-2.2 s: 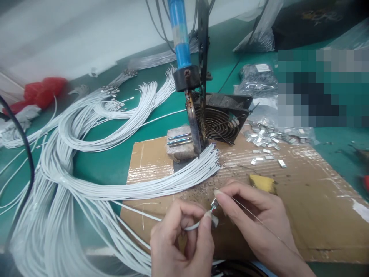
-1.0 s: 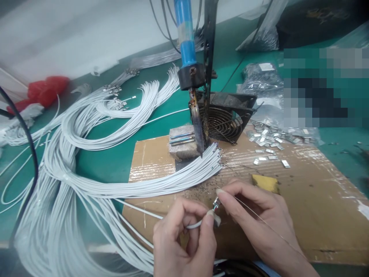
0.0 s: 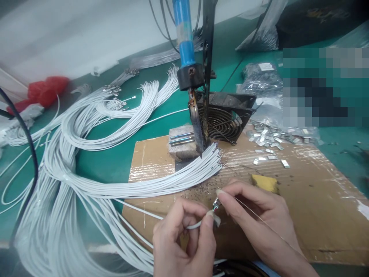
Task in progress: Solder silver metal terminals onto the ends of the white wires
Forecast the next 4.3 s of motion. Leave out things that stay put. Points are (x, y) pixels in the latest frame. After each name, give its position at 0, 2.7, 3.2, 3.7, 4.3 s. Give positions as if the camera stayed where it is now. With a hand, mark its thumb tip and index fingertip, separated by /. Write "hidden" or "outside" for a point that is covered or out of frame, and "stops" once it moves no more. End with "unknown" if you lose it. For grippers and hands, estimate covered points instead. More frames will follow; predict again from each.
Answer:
thin solder wire: (265, 222) hidden hidden (303, 213) (277, 242)
white cable: hidden (178, 192) (190, 201) (205, 247) (213, 224)
left hand: (203, 212)/(208, 227) (166, 186)/(168, 183) (164, 202)/(167, 211) (239, 236)/(236, 248) (228, 215)/(223, 235)
right hand: (217, 191)/(225, 214) (291, 179)/(277, 192) unknown

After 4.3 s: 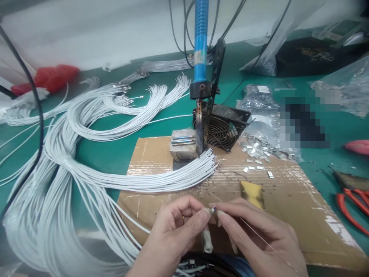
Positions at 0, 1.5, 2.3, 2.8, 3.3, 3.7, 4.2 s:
thin solder wire: (254, 231) (254, 230) (257, 225) (259, 226) (258, 218) (258, 211) (243, 222)
white cable: (203, 215) (190, 220) (192, 230) (192, 227) (192, 214) (186, 211) (190, 214)
left hand: (216, 206)/(210, 225) (214, 209)/(200, 223) (223, 222)/(205, 235) (216, 217)/(203, 229) (215, 204)/(204, 213) (209, 209)/(205, 213) (213, 213)/(206, 216)
right hand: (214, 214)/(209, 210) (216, 207)/(209, 203) (212, 226)/(222, 240) (216, 218)/(217, 235) unknown

